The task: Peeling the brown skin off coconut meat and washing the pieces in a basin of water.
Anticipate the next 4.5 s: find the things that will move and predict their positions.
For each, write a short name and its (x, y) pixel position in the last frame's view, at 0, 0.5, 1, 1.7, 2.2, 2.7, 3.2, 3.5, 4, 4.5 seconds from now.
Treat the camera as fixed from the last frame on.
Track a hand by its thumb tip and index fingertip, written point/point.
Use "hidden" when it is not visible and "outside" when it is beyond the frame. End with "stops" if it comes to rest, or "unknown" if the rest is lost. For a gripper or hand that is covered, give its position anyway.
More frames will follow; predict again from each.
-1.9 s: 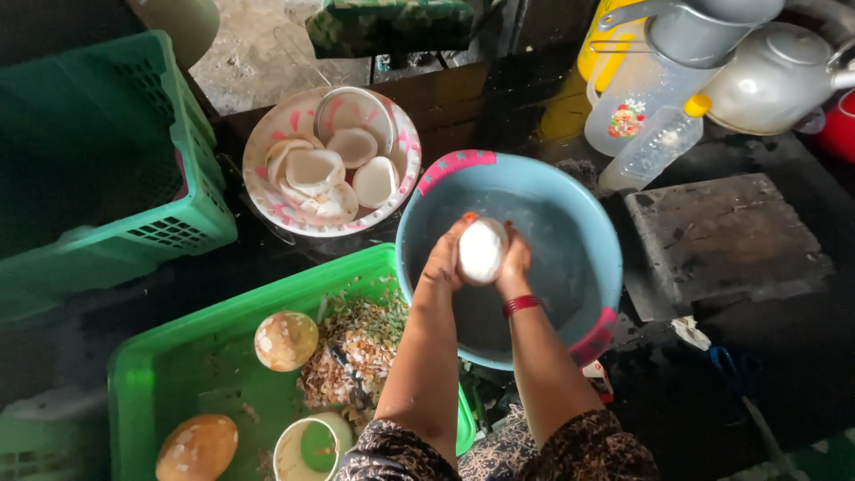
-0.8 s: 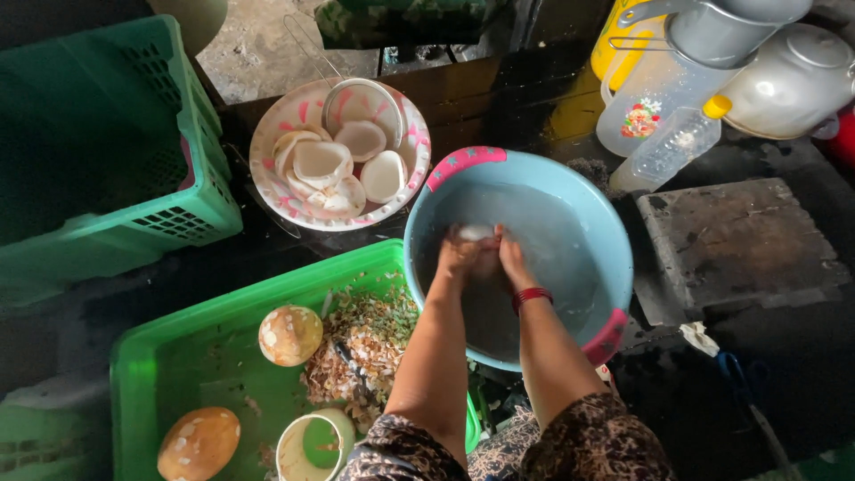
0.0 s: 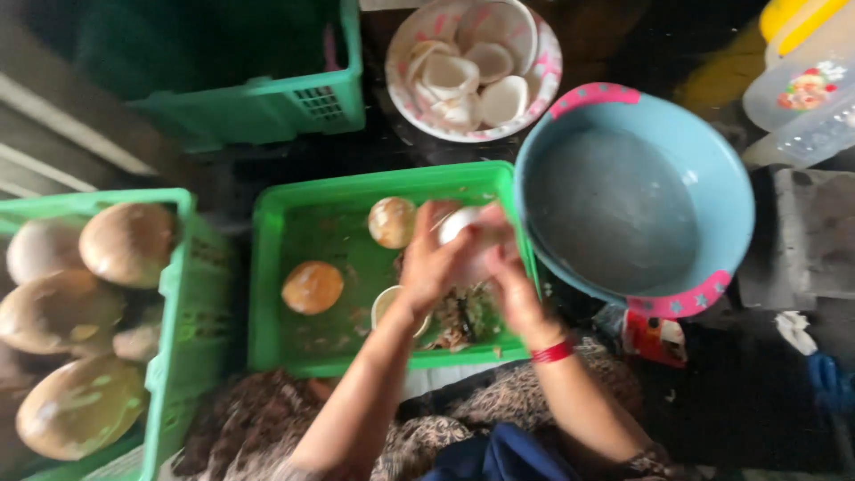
white peeled coconut: (464, 240) (389, 319) (396, 309) (388, 314) (383, 327) (386, 316) (382, 305) (380, 299) (379, 307) (377, 310)
black-handled peeler: (437, 265) (441, 264) (404, 265) (365, 290) (359, 297) (406, 281) (347, 307) (340, 305) (406, 261) (377, 263)
left hand: (478, 225)/(456, 205) (411, 334)/(385, 287) (421, 345)/(386, 282) (415, 346)/(388, 290) (402, 326)/(386, 286) (411, 345)/(374, 281) (409, 341)/(375, 282) (409, 345)/(375, 286) (404, 334)/(370, 275) (400, 347)/(369, 275)
right hand: (493, 243)/(497, 208) (454, 284)/(451, 292) (418, 291)/(415, 295) (397, 303)/(402, 302) (387, 310)/(391, 306) (421, 296)/(416, 309) (376, 313)/(382, 314) (372, 313)/(379, 316) (405, 279)/(400, 280) (386, 286)/(386, 294)

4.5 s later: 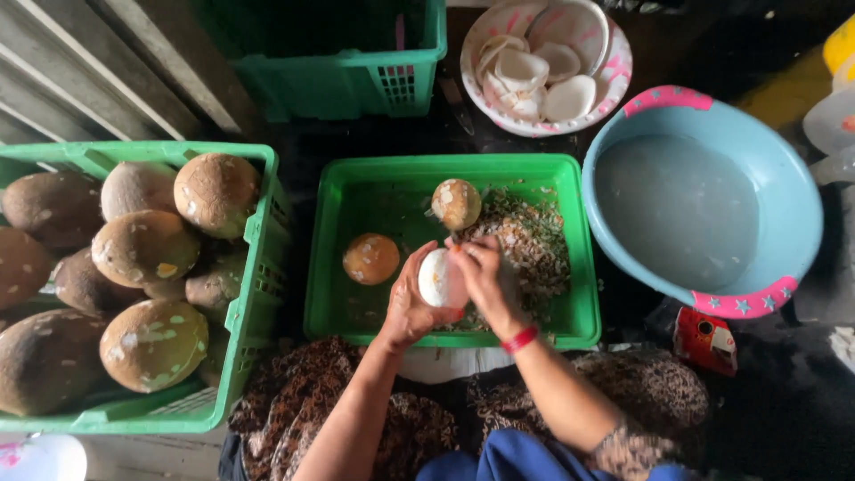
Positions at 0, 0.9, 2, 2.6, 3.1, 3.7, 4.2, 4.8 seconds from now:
white peeled coconut: (441, 278) (438, 274) (448, 259) (640, 203) (589, 204) (623, 207) (630, 182) (619, 182)
black-handled peeler: (445, 232) (402, 236) hidden hidden (501, 260) (501, 260) (501, 260) hidden
left hand: (462, 315)/(435, 244) (457, 308)/(449, 236) (484, 282)/(444, 229) (652, 249)/(653, 207) (590, 189)/(587, 172) (602, 194)/(612, 175) (617, 151)/(632, 159) (578, 145)/(626, 153)
right hand: (452, 255)/(449, 264) (441, 262)/(439, 257) (471, 265)/(474, 245) (651, 202)/(644, 204) (623, 186)/(623, 196) (651, 194)/(640, 204) (646, 179)/(655, 157) (693, 373)/(692, 349)

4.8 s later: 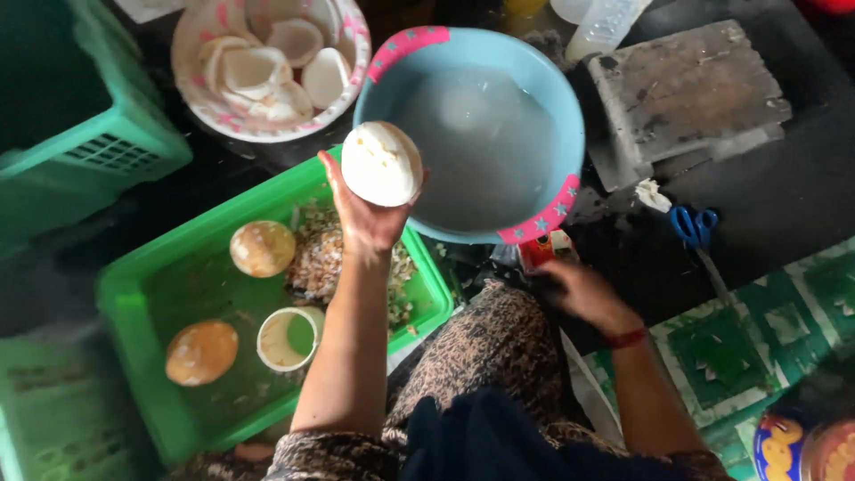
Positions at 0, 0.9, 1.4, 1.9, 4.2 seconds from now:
white peeled coconut: (382, 163) (350, 237) (382, 205) (405, 143) (456, 161)
kitchen knife: hidden (364, 247) (399, 206) (447, 168) hidden
left hand: (320, 149)/(374, 132) (275, 233)/(336, 196) (305, 180)/(361, 164) (366, 124)/(396, 112) (461, 196)/(460, 154)
right hand: (544, 283)/(537, 262) (425, 302)/(429, 289) (445, 247)/(447, 229) (490, 217)/(494, 204) (543, 184)/(543, 150)

